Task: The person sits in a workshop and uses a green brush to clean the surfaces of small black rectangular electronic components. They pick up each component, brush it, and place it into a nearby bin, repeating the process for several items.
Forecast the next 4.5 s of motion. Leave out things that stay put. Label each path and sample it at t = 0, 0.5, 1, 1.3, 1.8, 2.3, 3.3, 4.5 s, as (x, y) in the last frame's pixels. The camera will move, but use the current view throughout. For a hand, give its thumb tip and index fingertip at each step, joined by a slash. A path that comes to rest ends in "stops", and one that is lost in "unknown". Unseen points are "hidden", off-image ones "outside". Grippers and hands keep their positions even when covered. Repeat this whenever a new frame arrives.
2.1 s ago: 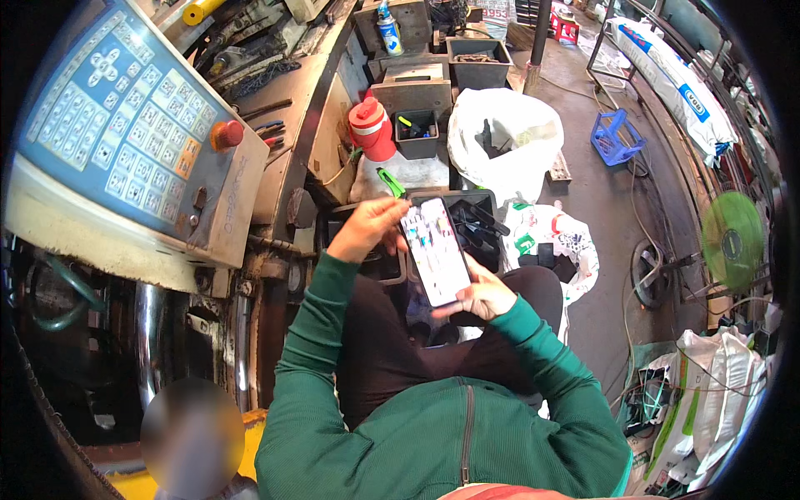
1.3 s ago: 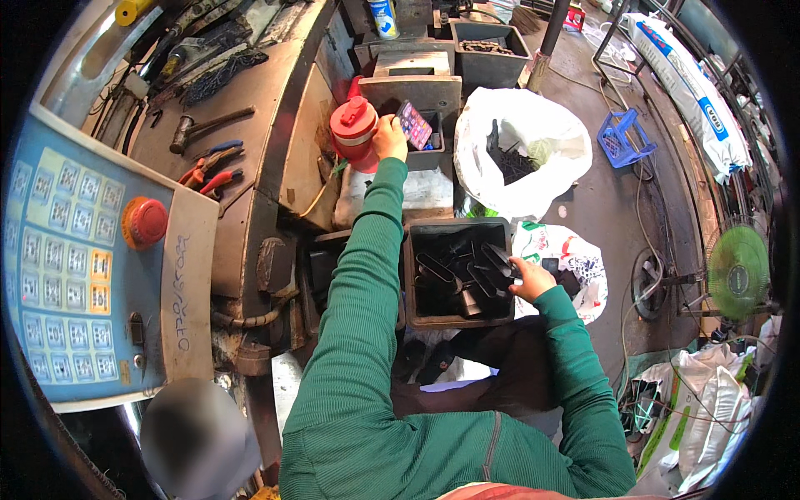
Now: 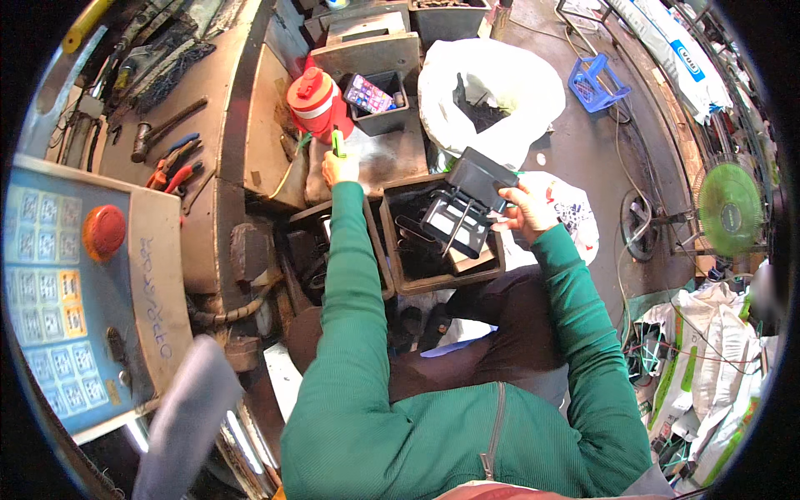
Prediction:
green utility knife: (338, 144) (443, 294) (422, 318) (438, 260) (501, 301) (526, 353) (439, 225) (527, 307)
black plastic sleeve: (482, 177) (501, 301) (545, 356) (563, 317) (539, 322) (538, 309) (546, 246) hidden
black plastic case with sprue: (455, 225) (470, 342) (459, 355) (483, 283) (483, 283) (483, 283) (460, 232) (572, 300)
left hand: (348, 151)/(338, 156) (458, 326)/(455, 295) (443, 335)/(423, 313) (456, 270)/(440, 244) (505, 309)/(497, 272) (532, 349)/(528, 330) (444, 234)/(432, 232) (536, 304)/(543, 276)
right hand: (504, 193)/(502, 185) (514, 326)/(504, 301) (555, 342)/(549, 326) (573, 313)/(577, 295) (542, 338)/(552, 302) (538, 334)/(555, 299) (555, 242)/(564, 217) (592, 280)/(577, 263)

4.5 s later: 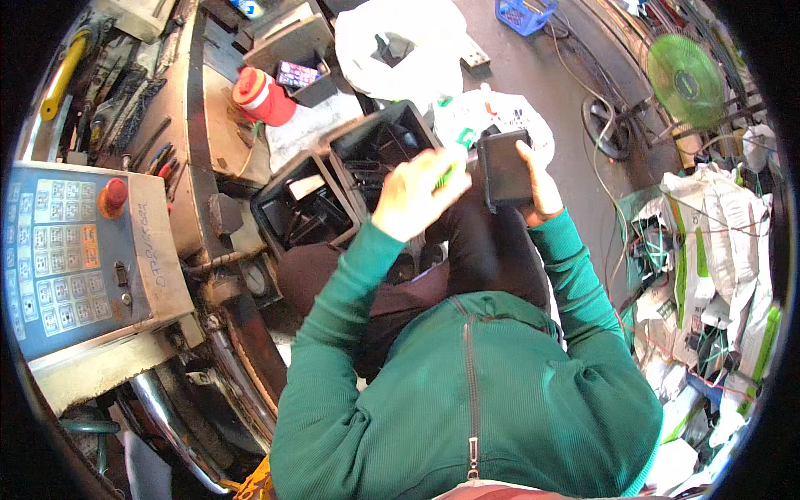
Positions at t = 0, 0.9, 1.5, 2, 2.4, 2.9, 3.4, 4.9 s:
green utility knife: (445, 175) (440, 213) (372, 227) (264, 295) outside (150, 498) (143, 489) (265, 355)
yellow sliding machine door: (254, 482) (254, 482) (254, 482) (254, 482) (254, 482) (254, 482) (254, 482) outside
black plastic case with sprue: (505, 169) (490, 181) (430, 213) (315, 203) hidden hidden hidden hidden
left hand: (458, 173)/(453, 146) (465, 219)/(457, 209) (397, 223)/(385, 221) (271, 281)/(266, 278) (126, 499)/(123, 491) (119, 467)/(124, 467) (115, 462)/(119, 466) (282, 329)/(263, 318)
right hand: (520, 146)/(506, 141) (497, 163)/(491, 157) (438, 180)/(423, 188) (299, 187)/(306, 191) (330, 191)/(323, 182) (418, 130)/(418, 128) (405, 130)/(402, 125) outside

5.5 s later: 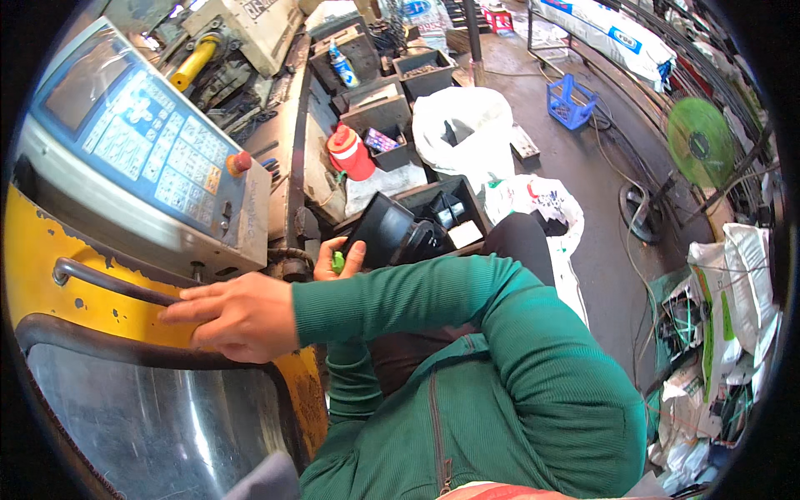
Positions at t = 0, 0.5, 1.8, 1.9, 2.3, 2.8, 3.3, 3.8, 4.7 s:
green utility knife: (338, 261) (424, 294) (448, 250) (450, 251) (450, 254) (478, 222) (432, 228) (393, 233) hidden
yellow sliding machine door: (150, 375) (213, 353) stops
black molded plastic casing: (394, 231) (449, 234) (495, 236) (504, 235) (511, 209) (509, 222) (514, 219) (390, 204) hidden
left hand: (359, 243)/(348, 240) (406, 241)/(409, 249) (470, 246)/(468, 236) (467, 251)/(463, 245) (476, 248)/(469, 248) (497, 217)/(488, 223) (519, 226)/(512, 215) (381, 188)/(382, 194) (428, 217)/(425, 219)
right hand: (221, 344)/(209, 343) (469, 245)/(449, 236) (508, 216)/(489, 223) (510, 223)/(498, 226) (510, 208)/(526, 179) (510, 213)/(510, 205) (502, 223)/(503, 208) (470, 230)/(462, 218) (522, 219)/(516, 210)

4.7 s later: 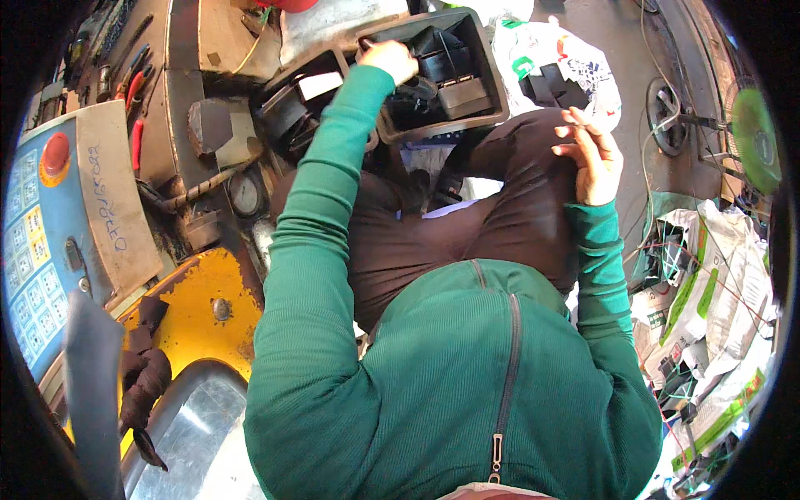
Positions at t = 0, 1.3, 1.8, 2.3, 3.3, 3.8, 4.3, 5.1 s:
green utility knife: hidden (409, 152) (425, 164) (440, 176) (502, 215) (516, 191) (398, 98) (400, 89)
black plastic sleeve: (412, 90) (457, 73) (506, 131) (546, 127) (545, 134) (543, 135) (544, 141) (553, 95)
left hand: (415, 64)/(409, 63) (385, 92)/(396, 80) (455, 145)/(413, 89) (490, 122)/(476, 97) (518, 220)/(515, 194) (534, 196)/(524, 177) (416, 95)/(406, 94) (407, 95)/(404, 86)
right hand: (582, 131)/(574, 110) (499, 79)/(468, 74) (501, 89)/(480, 98) (582, 97)/(572, 75) (568, 137)/(560, 135) (568, 132)/(557, 138) (567, 135)/(560, 126) (563, 74)/(553, 62)

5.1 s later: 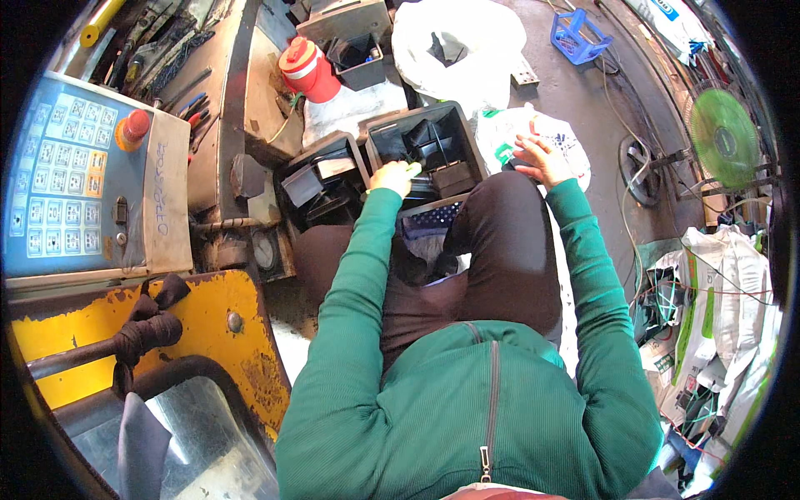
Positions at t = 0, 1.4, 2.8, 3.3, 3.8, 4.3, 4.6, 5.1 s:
green utility knife: (400, 172) (383, 62) (445, 183) (408, 209) (300, 180) (322, 168) (336, 160) (365, 146)
black plastic case with sprue: (450, 179) (540, 189) (520, 214) (469, 211) (320, 184) (330, 168) stops
black plastic sleeve: hidden hidden hidden (435, 151) (429, 154) (427, 156) (426, 181) (437, 161)
black plastic case with sprue: hidden hidden hidden hidden (418, 136) (421, 136) (419, 154) (412, 127)
left hand: (405, 178)/(404, 170) (410, 34)/(392, 31) (476, 188)/(470, 170) (430, 195)/(427, 188) (320, 183)/(304, 173) (380, 163)/(369, 162) (419, 181)/(412, 176) (386, 144)/(378, 142)
right hand: (527, 141)/(520, 135) (576, 175)/(556, 155) (532, 195)/(532, 180) (472, 190)/(457, 187) (450, 169)/(448, 155) (451, 184)/(450, 174) (441, 184)/(453, 162) (439, 155)/(439, 138)

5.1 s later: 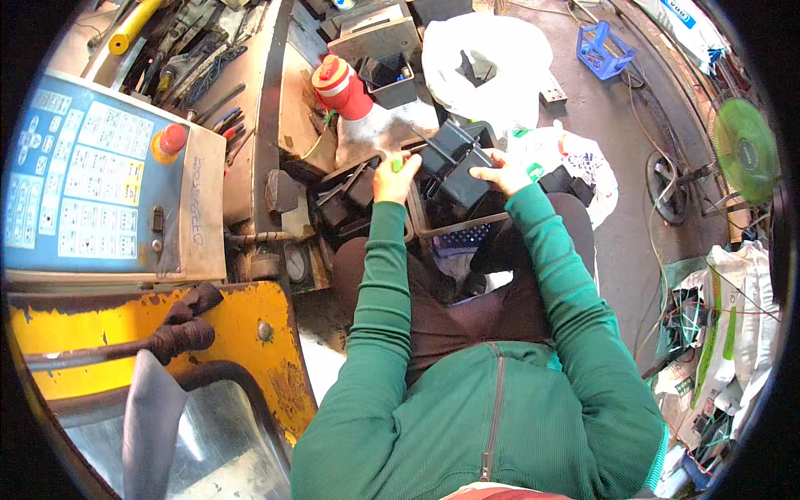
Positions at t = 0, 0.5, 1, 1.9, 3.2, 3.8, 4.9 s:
green utility knife: (398, 165) (434, 186) (461, 204) (525, 253) (430, 199) (431, 199) (479, 199)
black plastic sleeve: (468, 181) (505, 182) (532, 169) (557, 206) (577, 181) (574, 178) hidden
black plastic case with sprue: (444, 147) (463, 165) (460, 178) (455, 208) hidden hidden (558, 203)
left hand: (418, 164)/(410, 161) (447, 188)/(441, 169) (452, 181)/(440, 171) (540, 256)/(532, 214) (445, 211)/(439, 188) (439, 216)/(441, 195) (515, 200)/(489, 157)
right hand: (470, 176)/(470, 158) (502, 155)/(509, 142) (542, 163)/(546, 147) (555, 223)/(566, 200) (580, 175)/(589, 171) (530, 196)/(532, 180) (574, 198)/(555, 175)

